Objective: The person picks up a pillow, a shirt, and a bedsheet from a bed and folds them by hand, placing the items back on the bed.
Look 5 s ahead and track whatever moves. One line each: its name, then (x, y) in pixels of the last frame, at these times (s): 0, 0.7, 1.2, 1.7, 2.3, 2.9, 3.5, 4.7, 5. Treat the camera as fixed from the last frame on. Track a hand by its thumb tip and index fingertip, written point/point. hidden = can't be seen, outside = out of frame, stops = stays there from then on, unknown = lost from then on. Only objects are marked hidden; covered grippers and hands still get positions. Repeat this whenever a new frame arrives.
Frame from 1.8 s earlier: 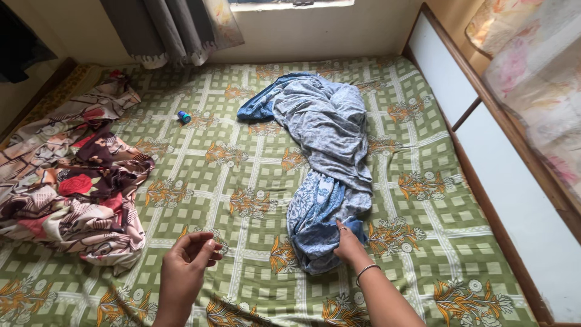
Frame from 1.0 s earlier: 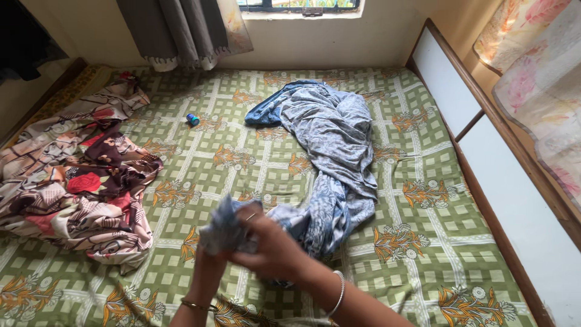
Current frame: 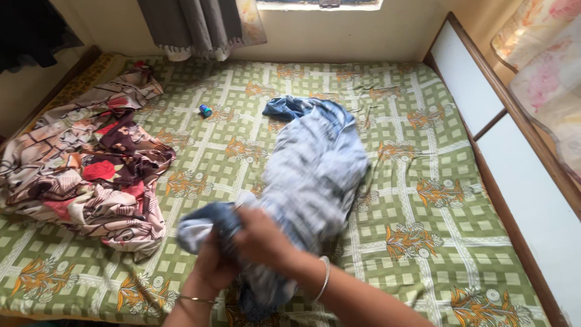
blue and grey patterned bedsheet: (295, 195) (231, 225) (197, 220) (122, 220) outside outside hidden hidden hidden
left hand: (218, 225)/(238, 228) (154, 257)/(159, 243) (164, 252)/(158, 240) (105, 233)/(75, 227) outside unknown
right hand: (242, 230)/(235, 218) (283, 231)/(265, 192) (221, 192)/(223, 181) (125, 268)/(117, 193) outside/(158, 262) outside outside unknown

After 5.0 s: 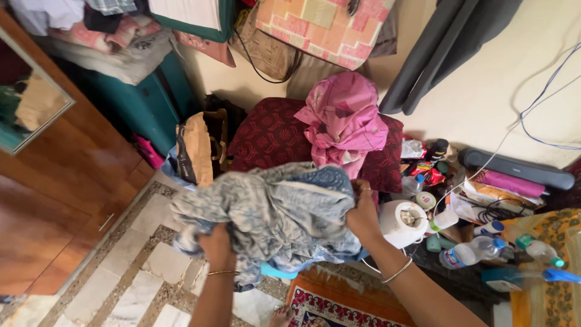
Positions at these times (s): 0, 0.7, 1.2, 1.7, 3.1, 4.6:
blue and grey patterned bedsheet: (272, 218) (252, 218) (245, 218) (256, 210) (270, 207) hidden
left hand: (225, 215)/(213, 208) (241, 219)/(229, 225) (244, 219)/(227, 217) (251, 223)/(225, 222) (237, 187)/(227, 180) outside
right hand: (350, 206)/(350, 181) (270, 221)/(267, 191) (280, 215)/(273, 191) (298, 222)/(299, 194) (329, 228)/(335, 208) outside

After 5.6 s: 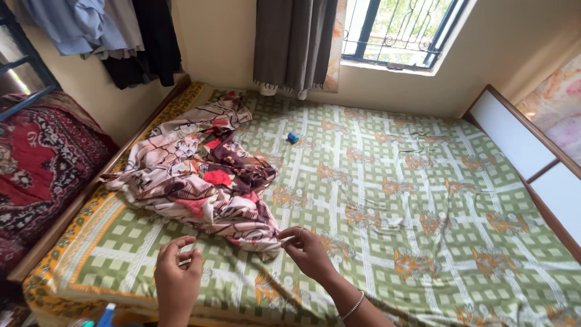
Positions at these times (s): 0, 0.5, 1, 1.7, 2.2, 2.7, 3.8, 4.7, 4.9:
small blue jar with green lid: (292, 138) (292, 138) (292, 138) (292, 138) (293, 142) (322, 144) outside hidden hidden
left hand: (197, 249)/(191, 240) (233, 196)/(227, 190) (267, 161)/(266, 158) (274, 179)/(271, 161) (273, 183)/(270, 170) (319, 152)/(320, 134) outside unknown
right hand: (285, 244)/(280, 238) (302, 181)/(297, 179) (315, 167)/(309, 165) (294, 153)/(294, 143) (291, 152)/(293, 146) (323, 150)/(325, 150) outside unknown

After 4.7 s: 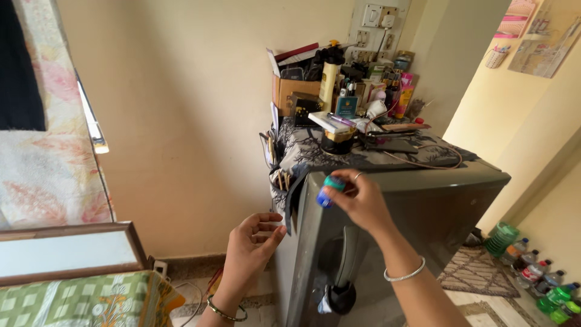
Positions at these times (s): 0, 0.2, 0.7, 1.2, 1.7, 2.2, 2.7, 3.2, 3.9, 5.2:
small blue jar with green lid: (330, 191) (360, 151) (366, 135) (380, 128) hidden hidden hidden hidden hidden hidden
left hand: (284, 228)/(279, 219) (304, 207)/(298, 200) (336, 190)/(329, 185) (317, 210)/(308, 202) outside unknown
right hand: (325, 191)/(330, 178) (357, 151)/(363, 140) (362, 140)/(364, 123) (333, 170)/(333, 146) outside unknown

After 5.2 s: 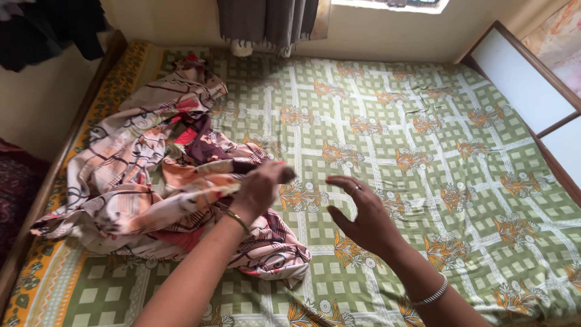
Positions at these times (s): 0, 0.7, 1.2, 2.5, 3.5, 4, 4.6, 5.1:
pink and maroon floral sheet: (163, 186) (291, 308) outside outside outside outside outside outside
left hand: (275, 177)/(287, 169) (450, 279)/(443, 266) (362, 318)/(359, 313) outside outside outside outside outside
right hand: (329, 209)/(326, 185) (470, 260)/(460, 246) outside outside outside outside outside outside

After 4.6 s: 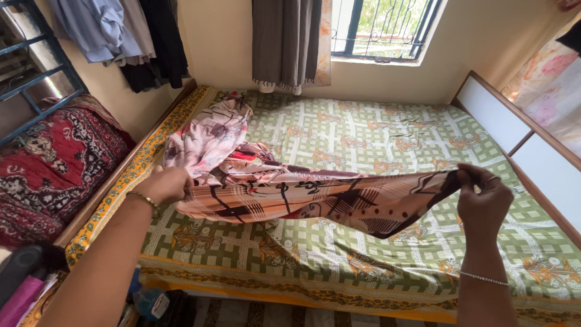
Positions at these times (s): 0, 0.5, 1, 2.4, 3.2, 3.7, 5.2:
pink and maroon floral sheet: (250, 177) (239, 180) (241, 179) (251, 193) (288, 200) (287, 193) (266, 198)
left hand: (187, 197)/(190, 193) (319, 182)/(317, 184) (296, 220)/(289, 224) (269, 229)/(260, 218) (195, 181)/(183, 175) (223, 143)/(211, 143) (301, 242)/(290, 199)
right hand: (461, 171)/(460, 167) (324, 200)/(320, 196) (333, 213)/(325, 207) (386, 191)/(380, 178) (501, 181)/(494, 170) (437, 176)/(430, 162) (358, 207)/(351, 196)

